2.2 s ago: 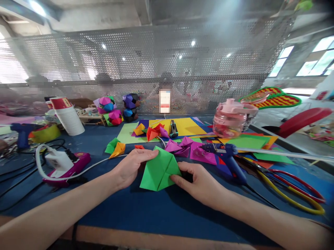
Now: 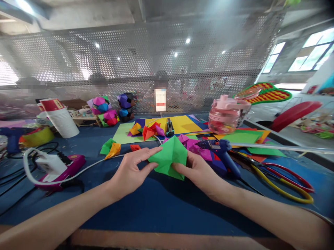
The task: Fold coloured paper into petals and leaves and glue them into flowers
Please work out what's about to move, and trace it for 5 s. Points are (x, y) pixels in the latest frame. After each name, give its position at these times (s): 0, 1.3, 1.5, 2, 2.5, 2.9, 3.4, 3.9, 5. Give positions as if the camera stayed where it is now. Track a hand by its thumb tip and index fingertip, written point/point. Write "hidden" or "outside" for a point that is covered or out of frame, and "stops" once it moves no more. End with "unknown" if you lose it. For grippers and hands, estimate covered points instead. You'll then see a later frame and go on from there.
green folded paper: (170, 158) (173, 166) (173, 167) (171, 173) (173, 169) (173, 169) (173, 165) (172, 165) (168, 170)
left hand: (159, 163)/(164, 148) (157, 171)/(159, 177) (156, 170)/(161, 177) (160, 175)/(170, 170) (162, 174)/(171, 169) (160, 174)/(169, 166) (160, 173)/(167, 165) (157, 168)/(168, 168) (158, 165)/(163, 168)
right hand: (171, 165)/(167, 158) (174, 176)/(172, 177) (174, 178)/(173, 179) (174, 182)/(172, 183) (173, 180)/(174, 180) (173, 181)/(173, 182) (172, 174)/(170, 174) (175, 167)/(174, 173) (170, 179)/(167, 178)

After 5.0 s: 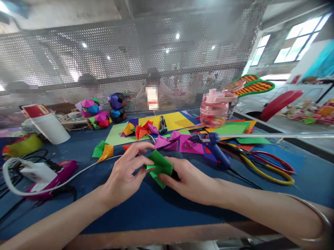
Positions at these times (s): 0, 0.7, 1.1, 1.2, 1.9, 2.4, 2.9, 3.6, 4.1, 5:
green folded paper: (159, 167) (158, 163) (160, 165) (158, 163) (162, 156) (161, 156) (150, 173) (148, 168) (158, 155) (157, 155)
left hand: (150, 163)/(154, 166) (153, 162)/(146, 163) (159, 169)/(153, 178) (158, 166)/(151, 180) (158, 163)/(154, 183) (157, 169)/(151, 179) (155, 163)/(155, 165) (155, 159)/(154, 160) (154, 158)/(150, 161) (156, 164)/(153, 168)
right hand: (162, 175)/(160, 175) (162, 169)/(160, 167) (164, 166)/(161, 166) (162, 167)/(159, 167) (159, 163)/(161, 167) (160, 165)/(159, 167) (158, 171)/(169, 180) (155, 175)/(160, 181) (160, 165)/(163, 167) (159, 162)/(162, 167)

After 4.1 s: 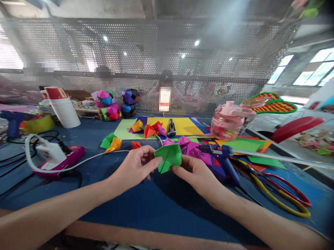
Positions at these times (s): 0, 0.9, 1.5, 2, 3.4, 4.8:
green folded paper: (168, 157) (167, 157) (164, 161) (163, 160) (168, 172) (170, 174)
left hand: (164, 159)/(159, 162) (166, 166)/(161, 170) (168, 173)/(162, 177) (169, 172)/(166, 179) (169, 179)/(160, 186) (169, 181)/(163, 187)

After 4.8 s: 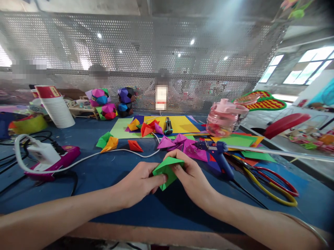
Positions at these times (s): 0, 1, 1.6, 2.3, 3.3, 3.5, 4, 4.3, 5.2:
green folded paper: (167, 171) (166, 171) (167, 169) (157, 150) (159, 170) stops
left hand: (166, 178)/(160, 184) (166, 179)/(160, 185) (171, 184)/(161, 192) (167, 165)/(156, 176) (158, 190)/(158, 181) (156, 186)/(157, 186) (156, 178)/(154, 188) (156, 174)/(153, 185) (153, 173)/(152, 163)
right hand: (169, 161)/(167, 165) (165, 165)/(167, 171) (169, 163)/(169, 170) (175, 161)/(168, 153) (169, 181)/(163, 185) (167, 181)/(164, 186) (165, 180)/(161, 184) (163, 175)/(164, 176) (166, 174)/(162, 157)

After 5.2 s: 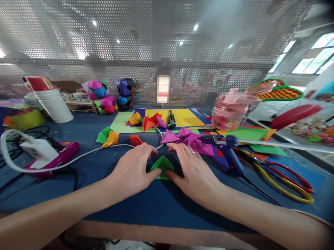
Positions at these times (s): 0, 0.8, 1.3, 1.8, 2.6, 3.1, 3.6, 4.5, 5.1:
green folded paper: (163, 168) (165, 153) (158, 124) (159, 127) (166, 128) (167, 126) (163, 124) (166, 124) (169, 126)
left hand: (158, 169)/(156, 158) (155, 158)/(162, 146) (161, 126)/(158, 126) (165, 130)/(159, 129) (166, 132)/(163, 137) (167, 136)/(164, 144) (162, 131)/(159, 141) (160, 132)/(154, 143) (160, 133)/(157, 143)
right hand: (171, 170)/(167, 153) (176, 159)/(165, 145) (161, 127)/(158, 122) (162, 131)/(159, 125) (166, 129)/(166, 124) (166, 129)/(166, 125) (166, 131)/(171, 140) (161, 134)/(165, 143) (160, 133)/(163, 141)

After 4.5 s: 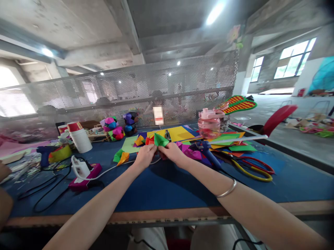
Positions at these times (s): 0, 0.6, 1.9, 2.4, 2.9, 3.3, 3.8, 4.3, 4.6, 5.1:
green folded paper: (160, 140) (163, 141) (161, 151) (161, 150) (158, 142) (146, 133) (154, 136) (162, 139) (157, 143) (156, 148)
left hand: (158, 146)/(154, 154) (158, 147)/(157, 155) (155, 150)/(155, 152) (154, 149)/(156, 151) (153, 144)/(153, 151) (144, 136)/(145, 144) (152, 141)/(152, 149) (158, 144)/(156, 137) (155, 145)/(158, 145) (151, 149)/(157, 148)
right hand: (158, 147)/(162, 153) (157, 147)/(160, 152) (160, 145)/(156, 145) (161, 143)/(158, 145) (161, 137)/(161, 140) (165, 138)/(161, 138) (155, 144)/(154, 146) (163, 140)/(162, 145) (160, 145)/(160, 149) (158, 151)/(159, 154)

